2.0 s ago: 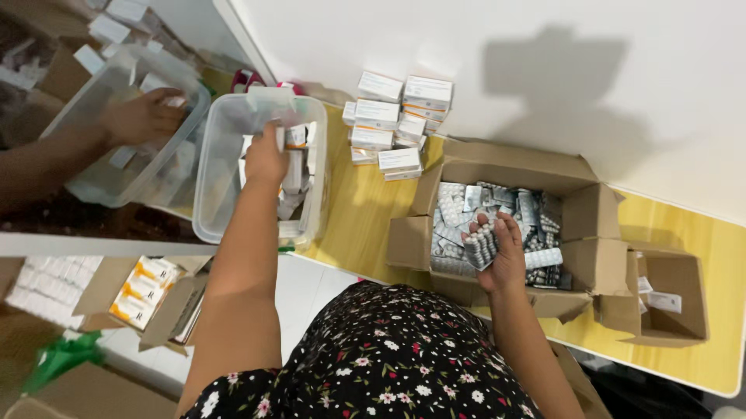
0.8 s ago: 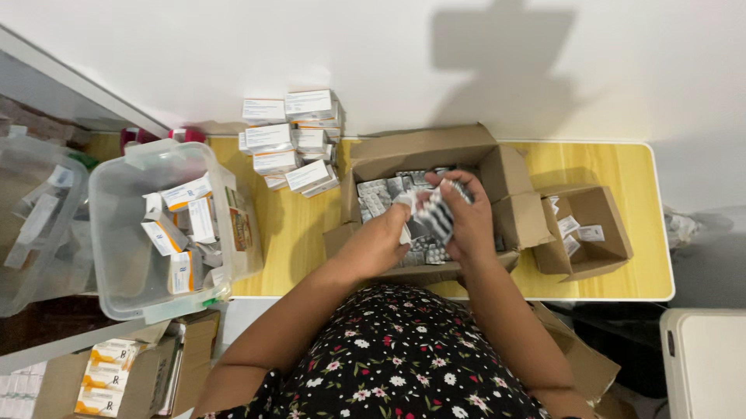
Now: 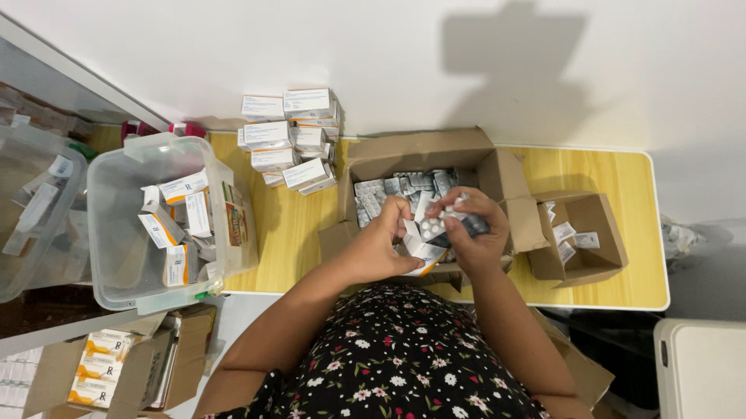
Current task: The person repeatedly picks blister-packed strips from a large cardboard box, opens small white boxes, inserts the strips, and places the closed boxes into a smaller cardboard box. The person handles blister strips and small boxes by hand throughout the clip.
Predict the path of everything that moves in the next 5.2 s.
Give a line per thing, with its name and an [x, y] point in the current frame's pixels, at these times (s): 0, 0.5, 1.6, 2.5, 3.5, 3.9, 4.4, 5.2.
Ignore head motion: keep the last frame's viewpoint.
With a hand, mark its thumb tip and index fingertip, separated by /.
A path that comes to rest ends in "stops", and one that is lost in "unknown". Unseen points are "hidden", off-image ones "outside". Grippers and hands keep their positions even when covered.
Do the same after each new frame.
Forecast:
white and orange medicine carton: [422, 244] [419, 242] [404, 226] [363, 238] [276, 220] stops
white and orange medicine carton: hidden hidden hidden hidden [404, 218] [442, 199] [436, 197] [436, 197]
left hand: [422, 264]/[407, 218] [424, 258]/[412, 209] [406, 233]/[391, 192] [366, 237]/[361, 211] [318, 243]/[319, 236] [381, 240]/[386, 210] [400, 249]/[404, 233] [400, 215]/[395, 213]
right hand: [445, 221]/[456, 210] [426, 232]/[431, 215] [422, 224]/[413, 201] [379, 225]/[374, 212] [410, 238]/[422, 206] [447, 216]/[462, 188] [429, 243]/[432, 228] [413, 229]/[417, 208]

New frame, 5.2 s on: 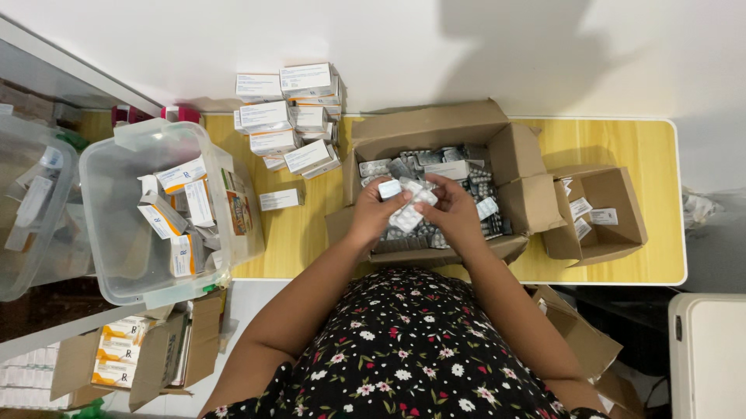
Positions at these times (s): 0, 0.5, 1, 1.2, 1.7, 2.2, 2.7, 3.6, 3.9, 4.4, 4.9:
stack of silver blister strips: [408, 205] [399, 199] [404, 205] [397, 206] [384, 211] [374, 211] [373, 203] [379, 208] [379, 210] [384, 196] [385, 207]
left hand: [407, 192]/[402, 189] [399, 188]/[405, 176] [407, 198]/[414, 181] [403, 211]/[406, 191] [375, 189]/[390, 186] [382, 201]/[376, 183] [386, 197]/[375, 176] [389, 197]/[382, 182] [393, 201]/[379, 190] [379, 184]/[384, 184] [372, 184]/[379, 178]
right hand: [421, 206]/[425, 184] [419, 224]/[404, 218] [415, 198]/[422, 179] [416, 197]/[415, 188] [404, 214]/[404, 208] [425, 210]/[428, 208] [404, 193]/[409, 185] [420, 189]/[424, 188] [428, 204]/[431, 197] [383, 210]/[387, 195] [409, 203]/[407, 181]

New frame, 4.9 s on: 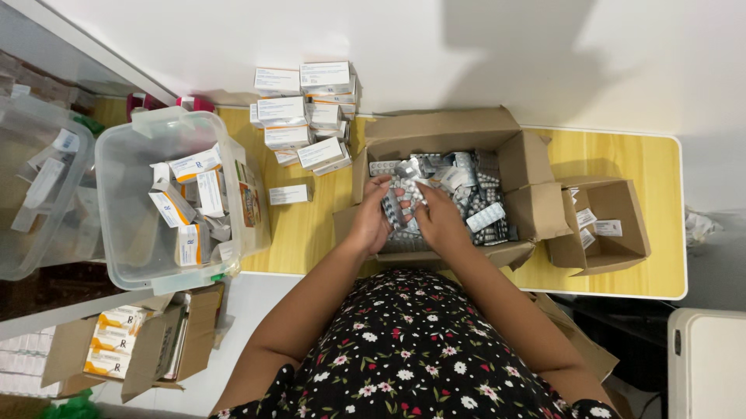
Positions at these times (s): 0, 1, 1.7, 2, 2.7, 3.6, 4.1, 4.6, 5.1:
stack of silver blister strips: [395, 207] [372, 211] [383, 207] [377, 216] [382, 213] [375, 207] [372, 207] [384, 200] [389, 201]
left hand: [383, 184]/[389, 178] [382, 193]/[369, 174] [387, 198]/[378, 178] [377, 201]/[371, 184] [385, 194]/[378, 182] [383, 194]/[372, 179] [383, 198]/[368, 175] [393, 195]/[378, 176] [403, 196]/[386, 166]
right hand: [420, 204]/[418, 182] [404, 220]/[398, 210] [407, 198]/[404, 199] [412, 231]/[415, 217] [386, 202]/[393, 205] [412, 209]/[419, 190] [418, 217]/[404, 207] [416, 187]/[411, 180] [393, 236]/[418, 171]

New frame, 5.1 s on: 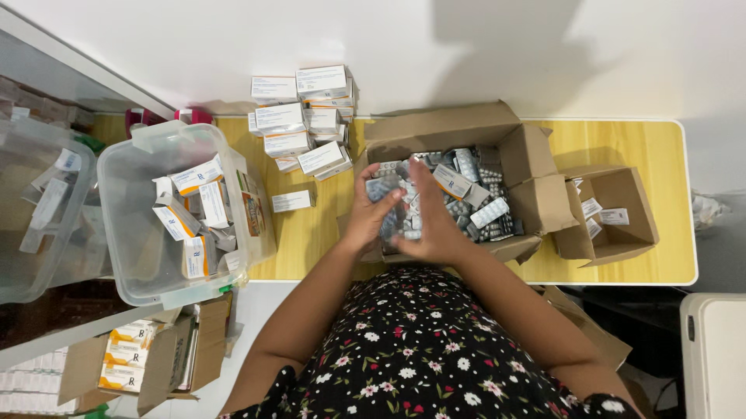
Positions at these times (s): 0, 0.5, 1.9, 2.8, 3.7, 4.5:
stack of silver blister strips: [387, 203] [410, 230] [433, 225] [433, 217] [486, 222] [533, 184]
folded paper leaflet: hidden hidden [594, 199] [460, 234] hidden hidden
left hand: [401, 196]/[382, 168] [419, 228]/[410, 194] [448, 224]/[438, 206] [444, 214]/[431, 195] [482, 240]/[495, 202] [458, 201]/[471, 188]
right hand: [392, 236]/[412, 171] [404, 267]/[415, 188] [582, 203]/[595, 203] [450, 242]/[452, 217] [474, 231]/[474, 208] [555, 192]/[535, 178]

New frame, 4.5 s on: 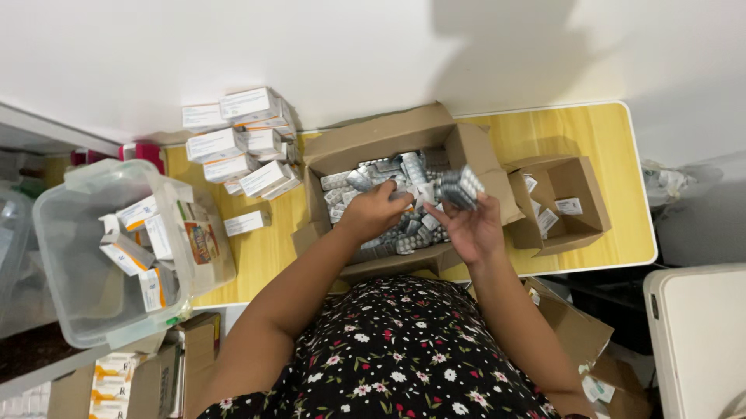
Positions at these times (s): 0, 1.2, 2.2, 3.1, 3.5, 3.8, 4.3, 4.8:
white and orange medicine carton: [399, 193] [360, 188] [348, 186] [352, 201] [348, 204] [349, 207] [351, 209] [358, 210]
stack of silver blister strips: [460, 190] [410, 172] [402, 194] [396, 218] [392, 218] [395, 215] [395, 223] [404, 214]
left hand: [399, 213]/[408, 199] [365, 203]/[377, 175] [358, 201]/[364, 180] [366, 214]/[359, 199] [363, 216]/[360, 198] [361, 216]/[366, 193] [358, 221]/[367, 195] [364, 222]/[376, 197]
right hand: [481, 196]/[462, 184] [429, 178]/[419, 165] [411, 205]/[413, 191] [408, 228]/[401, 202] [406, 231]/[402, 202] [409, 229]/[402, 195] [404, 235]/[399, 203] [416, 224]/[410, 193]

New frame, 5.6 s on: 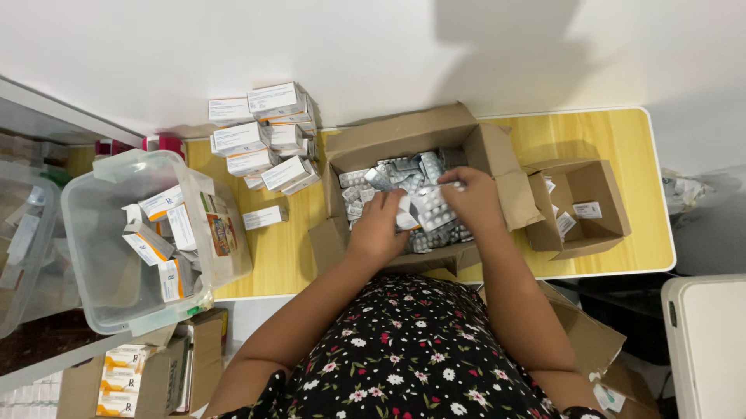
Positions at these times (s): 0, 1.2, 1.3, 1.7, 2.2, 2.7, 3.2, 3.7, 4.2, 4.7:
white and orange medicine carton: [397, 213] hidden hidden hidden [397, 196] [397, 196] [397, 196] [397, 196] [402, 194] [388, 200]
stack of silver blister strips: [434, 205] [394, 196] [396, 198] [397, 213] [408, 232] [410, 223] [417, 216] [416, 219] [448, 204] [450, 198]
left hand: [404, 234]/[400, 194] [402, 205]/[384, 157] [403, 211]/[392, 161] [407, 213]/[403, 183] [406, 244]/[421, 225] [424, 233]/[420, 212] [420, 238]/[397, 196] [417, 244]/[403, 196] [403, 215]/[384, 181] [393, 225]/[384, 187]
right hand: [446, 189]/[444, 181] [392, 221]/[410, 181] [393, 225]/[409, 186] [387, 247]/[411, 179] [393, 262]/[409, 193] [403, 261]/[430, 180] [410, 225]/[413, 215] [411, 226]/[413, 215] [460, 209]/[451, 200] [454, 199]/[451, 191]

